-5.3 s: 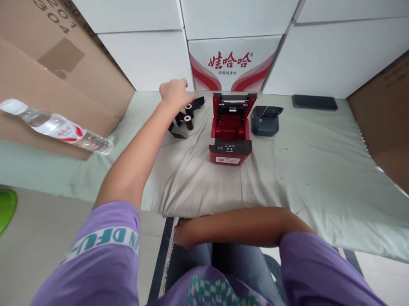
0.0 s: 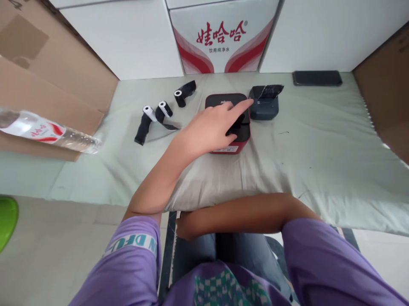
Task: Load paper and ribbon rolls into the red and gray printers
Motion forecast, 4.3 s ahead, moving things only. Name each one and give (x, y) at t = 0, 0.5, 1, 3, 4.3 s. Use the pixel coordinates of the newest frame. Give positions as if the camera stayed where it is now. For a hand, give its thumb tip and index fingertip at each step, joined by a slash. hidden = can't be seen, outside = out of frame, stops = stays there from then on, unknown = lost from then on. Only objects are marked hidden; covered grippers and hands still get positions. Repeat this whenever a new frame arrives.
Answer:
red and black printer: (230, 124) (228, 121) (228, 123) (224, 114) (218, 89)
left hand: (231, 136)/(250, 103) (242, 137)/(248, 111) (218, 144)/(212, 119) (211, 139)/(224, 111) (202, 98)/(195, 107)

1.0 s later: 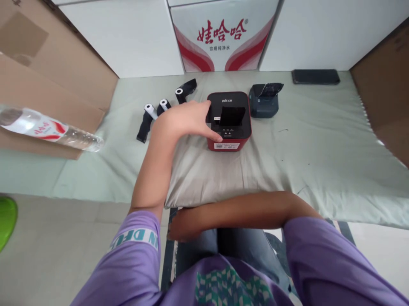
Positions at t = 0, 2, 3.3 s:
red and black printer: (229, 122) (226, 112) (219, 88)
left hand: (219, 141)/(213, 117) (213, 137)/(225, 109) (203, 97)/(196, 105)
right hand: (178, 236)/(178, 237) (219, 135)/(242, 104) (256, 101)/(282, 84)

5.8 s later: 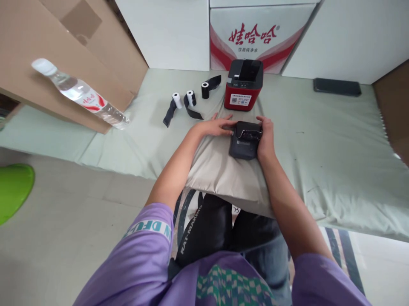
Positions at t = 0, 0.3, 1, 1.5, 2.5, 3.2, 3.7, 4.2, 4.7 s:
right hand: (267, 119)/(254, 117) (267, 118)/(252, 116) (273, 118)/(262, 109) (273, 118)/(261, 109) (270, 114)/(257, 116) (255, 136)/(253, 123) (261, 115)/(260, 123) (261, 118)/(261, 118) (244, 136)/(247, 133)

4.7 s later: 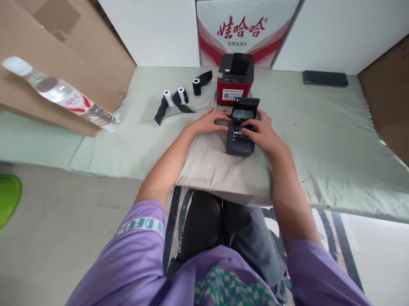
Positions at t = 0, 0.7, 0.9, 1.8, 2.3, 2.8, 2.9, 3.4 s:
black ribbon roll with dark core: (242, 128) (248, 115) (274, 103) (241, 114) (149, 72) (156, 67) (158, 66) (167, 62)
left hand: (228, 130)/(232, 122) (228, 130)/(232, 123) (228, 129)/(232, 123) (237, 118)/(238, 106) (155, 50)/(155, 67) unknown
right hand: (238, 131)/(241, 128) (246, 118)/(252, 113) (268, 103)/(269, 102) (243, 118)/(246, 104) (252, 109)/(256, 105) (255, 110)/(260, 108) (254, 111)/(259, 109) (252, 112)/(258, 110)

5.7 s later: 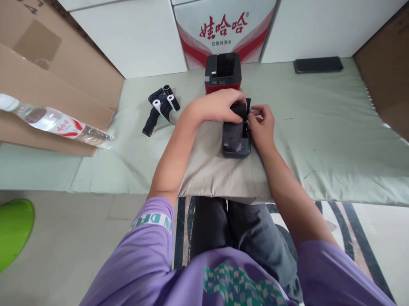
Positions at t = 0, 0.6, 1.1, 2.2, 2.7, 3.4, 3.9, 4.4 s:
small gray printer: (237, 138) (236, 137) (238, 137) (236, 139) (237, 139) (235, 136) (267, 80) (260, 85)
black ribbon roll with white core: (237, 111) (238, 130) (238, 137) hidden hidden hidden hidden hidden
left hand: (240, 121)/(243, 113) (241, 130)/(242, 126) (251, 139)/(238, 139) (232, 134)/(228, 124) (234, 124)/(228, 125) (228, 103)/(229, 120) (227, 104)/(228, 122) (205, 87)/(206, 94)
right hand: (245, 111)/(250, 109) (247, 109)/(252, 109) (251, 104)/(245, 106) (251, 107)/(249, 130) (253, 108)/(246, 122) (220, 149)/(254, 127) (252, 95)/(284, 76) (254, 75)/(289, 59)

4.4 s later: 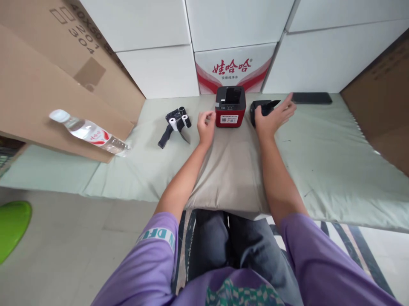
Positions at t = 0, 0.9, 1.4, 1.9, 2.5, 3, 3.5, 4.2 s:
red and black printer: (230, 106) (235, 101) (233, 141) (235, 140) (235, 140) (236, 140) (235, 140) (236, 135)
left hand: (216, 111)/(216, 116) (229, 115)/(217, 90) (232, 158)/(218, 134) (223, 131)/(223, 116) (224, 140)/(226, 122) (222, 140)/(223, 120) (222, 142)/(225, 121) (221, 143)/(223, 118)
right hand: (257, 104)/(286, 94) (227, 119)/(250, 91) (229, 160)/(249, 135) (207, 216)/(206, 212) (195, 242)/(191, 235) (194, 240)/(191, 234) (191, 234)/(189, 231) (188, 236)/(187, 232)

